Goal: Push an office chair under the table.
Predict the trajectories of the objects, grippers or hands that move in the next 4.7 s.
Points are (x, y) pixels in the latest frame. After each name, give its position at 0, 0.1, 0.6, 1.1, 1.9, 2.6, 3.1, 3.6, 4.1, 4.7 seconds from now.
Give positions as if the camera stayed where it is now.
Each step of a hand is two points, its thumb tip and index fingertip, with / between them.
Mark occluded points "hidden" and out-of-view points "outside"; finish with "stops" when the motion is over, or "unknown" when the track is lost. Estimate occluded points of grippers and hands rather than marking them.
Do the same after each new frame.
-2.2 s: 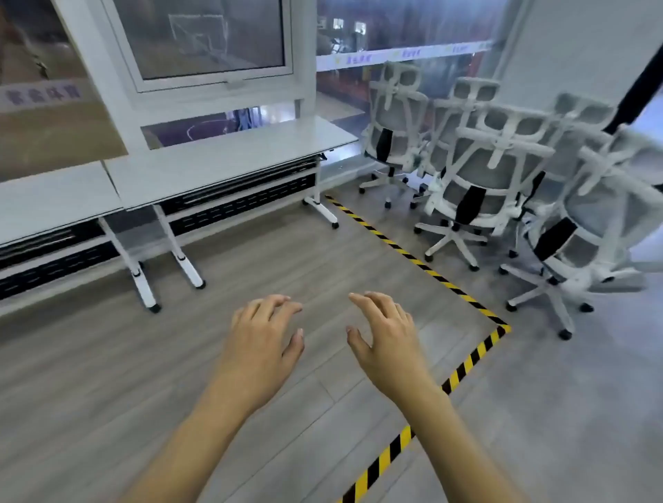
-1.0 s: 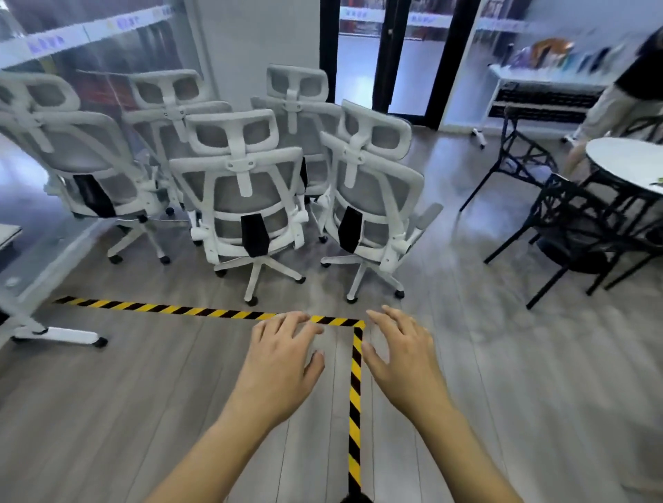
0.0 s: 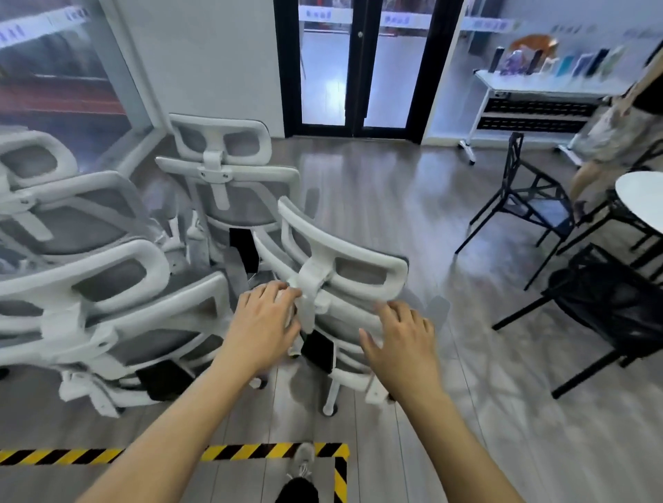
white office chair with grey mesh: (329, 311) (329, 311) (337, 322) (373, 384) outside hidden hidden hidden hidden hidden
left hand: (293, 320)/(296, 299) (293, 293)/(295, 273) (289, 300)/(290, 278) (372, 409)/(350, 393) outside unknown
right hand: (364, 331)/(376, 308) (359, 312)/(370, 295) (367, 322)/(385, 323) (462, 387)/(464, 368) outside unknown

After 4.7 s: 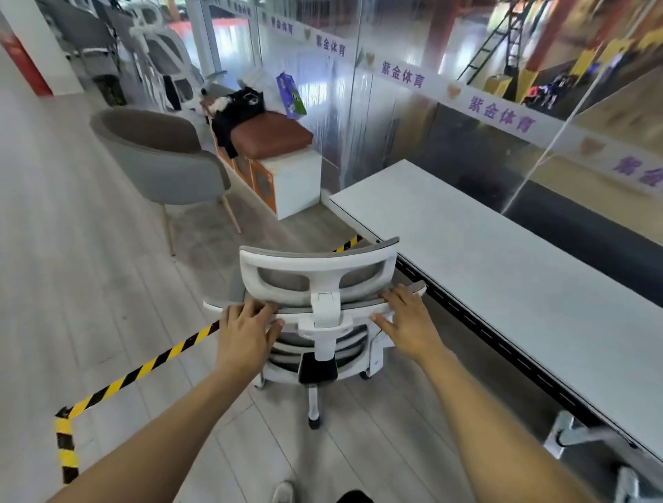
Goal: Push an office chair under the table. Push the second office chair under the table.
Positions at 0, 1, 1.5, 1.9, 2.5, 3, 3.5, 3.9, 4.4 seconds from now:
white office chair with grey mesh: (321, 332) (311, 298) (387, 397) stops
left hand: (278, 319)/(271, 316) (325, 307)/(331, 292) (498, 501)/(514, 468) outside unknown
right hand: (370, 312)/(382, 298) (389, 310)/(399, 289) outside unknown

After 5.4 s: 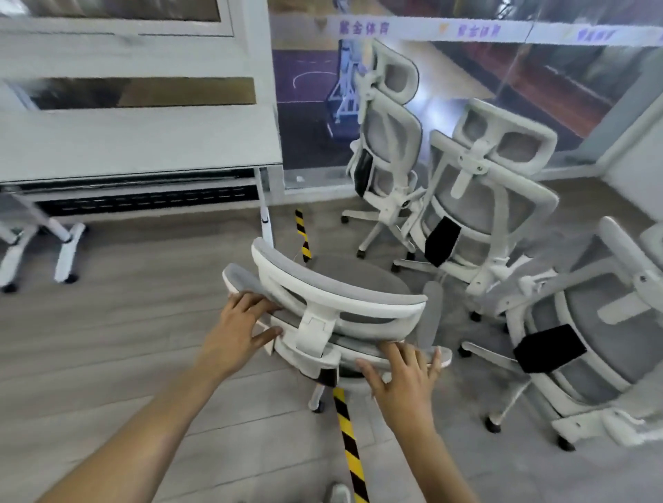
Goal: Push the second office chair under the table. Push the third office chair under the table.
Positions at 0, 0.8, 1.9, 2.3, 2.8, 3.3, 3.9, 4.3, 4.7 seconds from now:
white office chair with grey mesh: (331, 337) (79, 346) outside outside outside outside outside outside outside
left hand: (281, 326)/(277, 311) outside outside outside outside outside outside outside outside
right hand: (362, 361)/(378, 355) (60, 316)/(90, 297) outside outside outside outside outside outside outside

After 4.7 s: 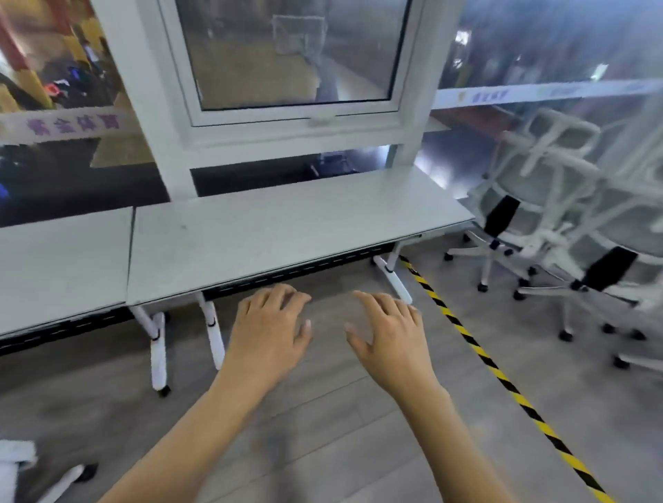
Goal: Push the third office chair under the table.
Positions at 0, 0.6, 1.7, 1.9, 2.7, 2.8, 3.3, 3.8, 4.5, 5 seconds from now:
left hand: (305, 322)/(302, 305) (564, 303)/(566, 285) outside outside outside outside outside outside outside outside
right hand: (349, 326)/(360, 295) (619, 320)/(637, 305) outside outside outside outside outside outside outside outside

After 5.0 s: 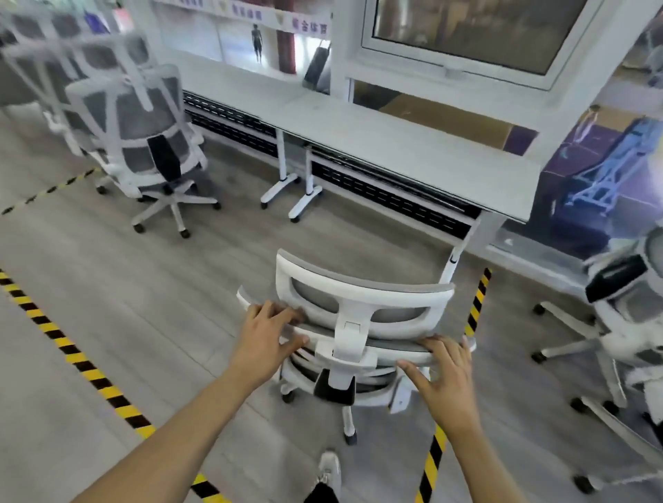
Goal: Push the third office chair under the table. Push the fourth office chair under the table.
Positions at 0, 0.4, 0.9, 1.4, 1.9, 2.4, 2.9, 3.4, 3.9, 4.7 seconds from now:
white office chair with grey mesh: (347, 355) (308, 267) (264, 203) (237, 164) (215, 145) (204, 123) (248, 220) stops
left hand: (308, 336)/(300, 321) (272, 248)/(262, 242) (231, 184)/(220, 179) (212, 142)/(202, 139) (187, 124)/(181, 119) (203, 95)/(202, 95) (255, 104)/(262, 103) (348, 135)/(360, 135) (476, 199)/(486, 201) outside
right hand: (403, 362)/(419, 350) (348, 244)/(356, 231) (291, 170)/(295, 163) (257, 126)/(259, 122) (232, 105)/(235, 105) (241, 101)/(243, 94) (281, 109)/(294, 101) (368, 158)/(389, 156) (508, 241)/(537, 246) outside

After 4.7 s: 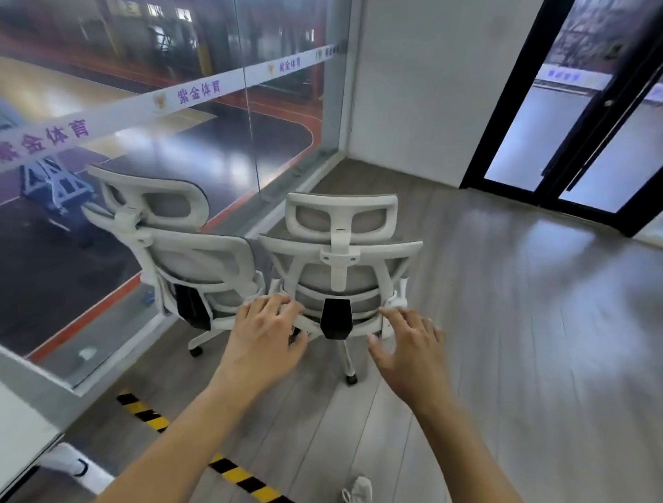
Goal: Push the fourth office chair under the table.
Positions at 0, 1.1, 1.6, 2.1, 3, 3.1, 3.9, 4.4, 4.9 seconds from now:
white office chair with grey mesh: (338, 285) (341, 277) (368, 303) (422, 343) outside outside outside outside hidden
left hand: (300, 334)/(298, 317) (315, 250)/(310, 248) (355, 282)/(348, 276) (440, 341)/(423, 334) outside outside unknown
right hand: (372, 335)/(381, 309) (377, 248)/(393, 247) (421, 285)/(434, 277) (505, 322)/(500, 306) outside outside outside unknown

